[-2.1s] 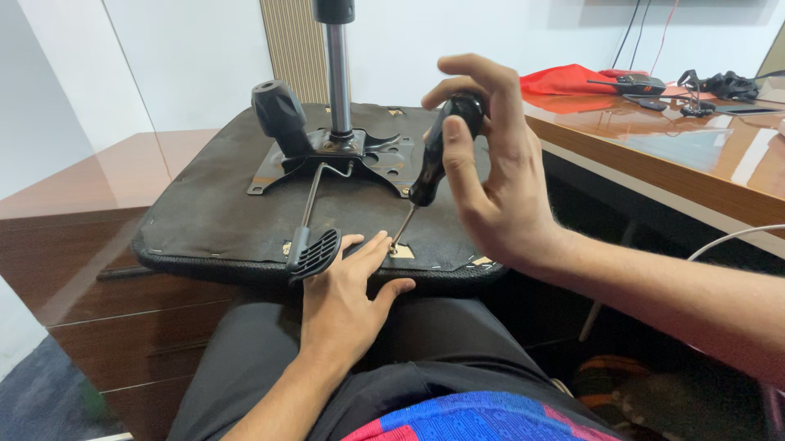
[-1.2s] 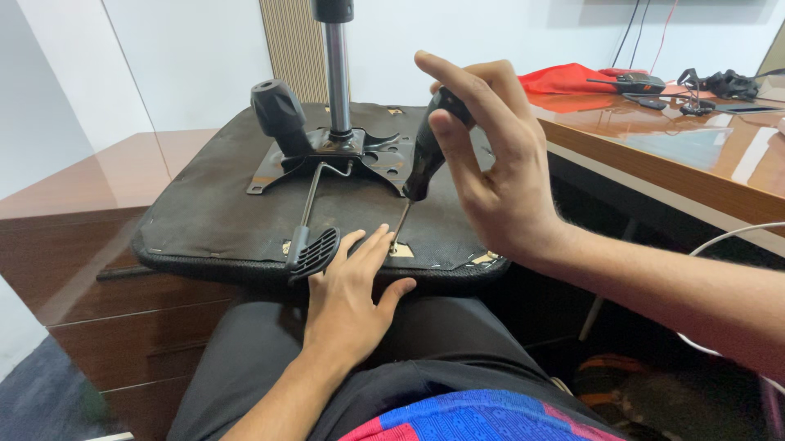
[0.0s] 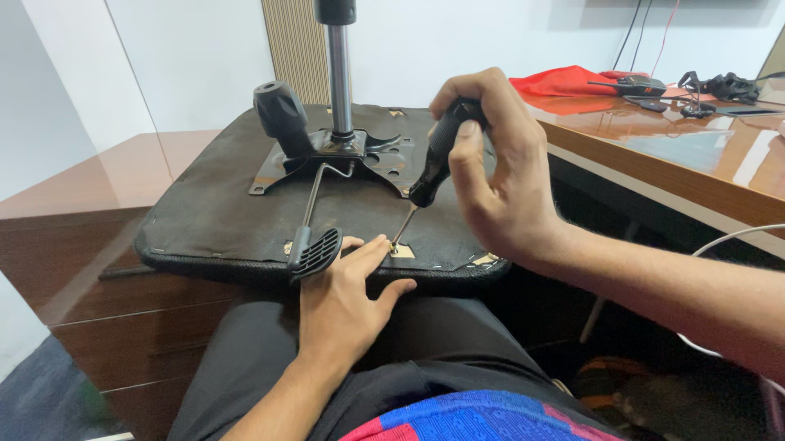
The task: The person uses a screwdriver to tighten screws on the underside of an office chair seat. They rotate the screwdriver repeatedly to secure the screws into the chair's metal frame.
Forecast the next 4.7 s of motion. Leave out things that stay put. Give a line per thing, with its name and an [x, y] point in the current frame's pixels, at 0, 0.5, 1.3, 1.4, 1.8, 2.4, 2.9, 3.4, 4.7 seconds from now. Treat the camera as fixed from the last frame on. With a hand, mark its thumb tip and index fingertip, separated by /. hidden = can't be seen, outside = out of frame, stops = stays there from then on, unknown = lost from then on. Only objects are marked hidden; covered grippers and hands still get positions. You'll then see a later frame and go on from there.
right hand: [461, 123]/[444, 111] [435, 120]/[425, 94] [438, 133]/[436, 130] [433, 132]/[437, 125] [425, 124]/[431, 75] [443, 128]/[443, 122] [453, 112]/[444, 72] [435, 120]/[430, 86] [447, 117]/[445, 74]

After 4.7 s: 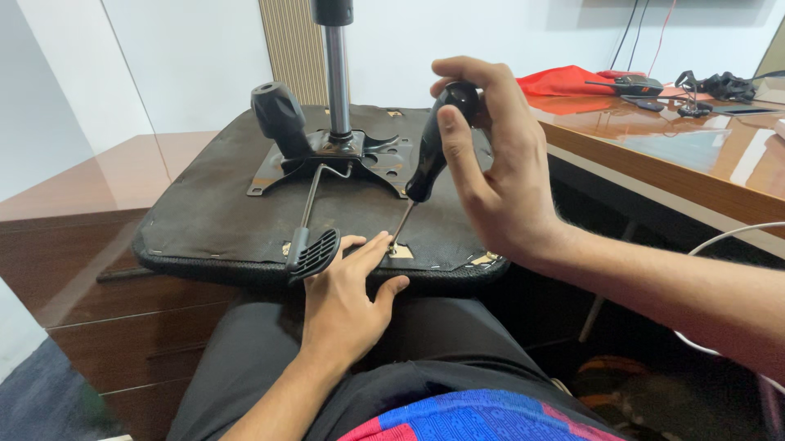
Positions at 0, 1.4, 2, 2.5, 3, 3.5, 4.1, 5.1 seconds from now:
right hand: [448, 116]/[447, 73] [465, 105]/[453, 117] [442, 113]/[445, 69] [434, 111]/[433, 100] [431, 113]/[434, 54] [458, 124]/[449, 113] [451, 115]/[441, 85] [453, 122]/[445, 103]

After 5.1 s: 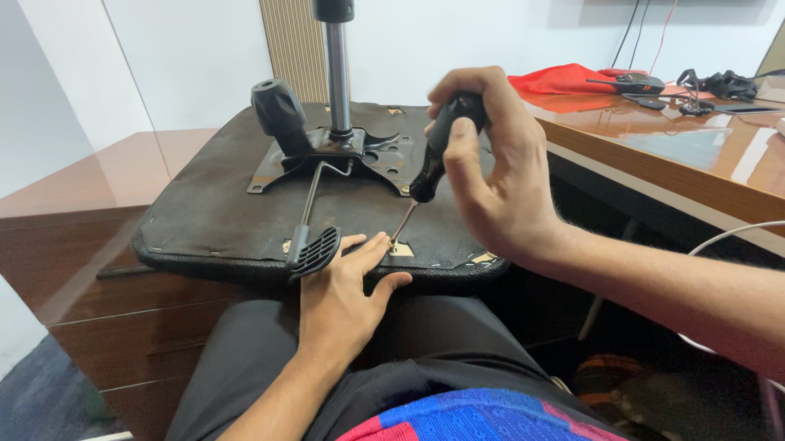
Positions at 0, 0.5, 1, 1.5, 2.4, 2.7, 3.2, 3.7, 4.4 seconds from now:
right hand: [453, 122]/[445, 103] [426, 109]/[421, 82] [442, 111]/[433, 91] [426, 115]/[426, 93] [435, 109]/[430, 101] [428, 111]/[420, 72] [437, 109]/[426, 100] [440, 102]/[429, 51] [436, 111]/[425, 102]

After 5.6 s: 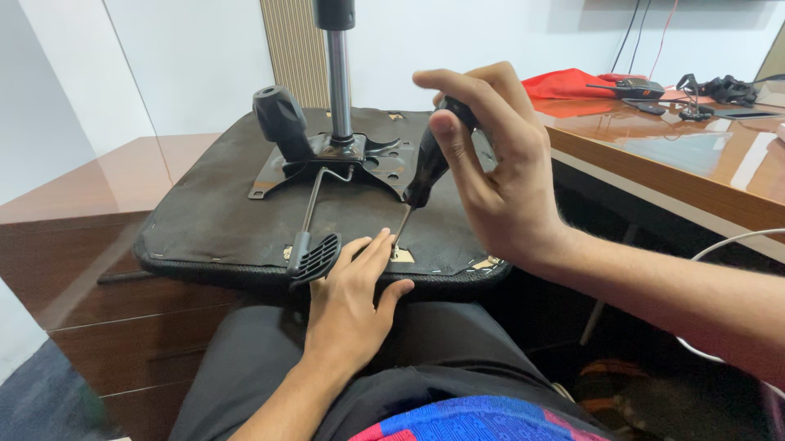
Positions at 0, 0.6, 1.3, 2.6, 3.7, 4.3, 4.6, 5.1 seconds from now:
left hand: [408, 285]/[388, 238] [409, 282]/[386, 238] [407, 284]/[382, 245] [406, 266]/[385, 225] [396, 263]/[386, 235] [389, 255]/[395, 248] [390, 253]/[393, 248] [393, 250]/[389, 241]
right hand: [433, 117]/[424, 90] [448, 109]/[436, 107] [462, 132]/[446, 126] [441, 110]/[441, 108] [434, 127]/[430, 119] [433, 119]/[427, 101] [433, 126]/[432, 65] [453, 114]/[439, 110]

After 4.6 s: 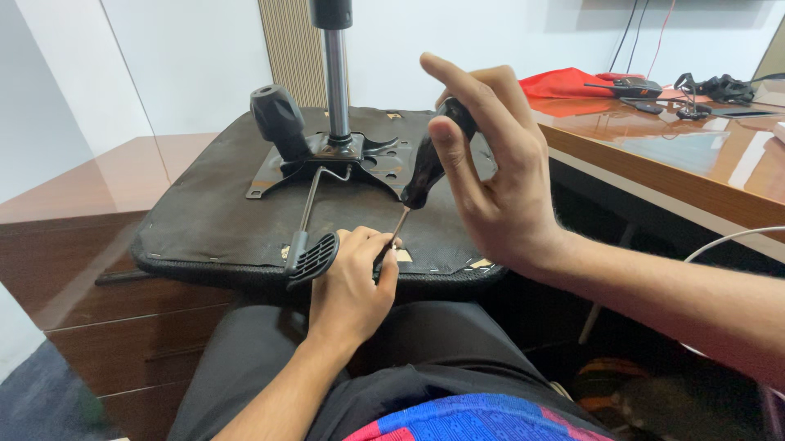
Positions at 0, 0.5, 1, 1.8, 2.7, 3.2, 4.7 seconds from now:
black-handled screwdriver: [423, 176] [427, 175] [424, 170] [433, 179] [439, 171] [424, 169] [428, 177]
right hand: [433, 124]/[432, 62] [453, 112]/[439, 108] [431, 109]/[425, 94] [449, 115]/[443, 131] [467, 105]/[450, 111] [430, 115]/[427, 76] [450, 129]/[447, 116]

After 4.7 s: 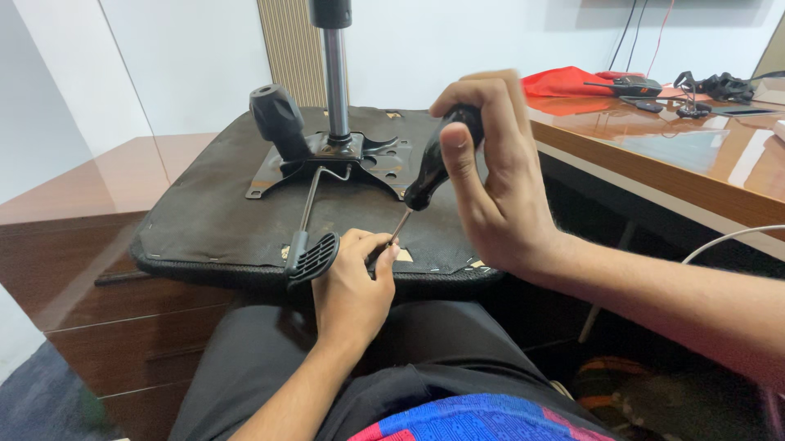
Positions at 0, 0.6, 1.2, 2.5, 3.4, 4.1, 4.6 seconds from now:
black-handled screwdriver: [428, 179] [432, 178] [425, 175] [430, 175] [463, 189] [442, 219] [416, 191]
left hand: [394, 248]/[390, 243] [400, 246]/[386, 245] [386, 249]/[387, 242] [392, 239]/[379, 245] [389, 230]/[388, 244] [424, 239]/[414, 256] [405, 216]/[407, 235]
right hand: [449, 131]/[446, 118] [462, 124]/[442, 105] [433, 120]/[429, 87] [420, 143]/[451, 103] [496, 136]/[504, 147] [451, 186]/[451, 189] [420, 240]/[411, 216]

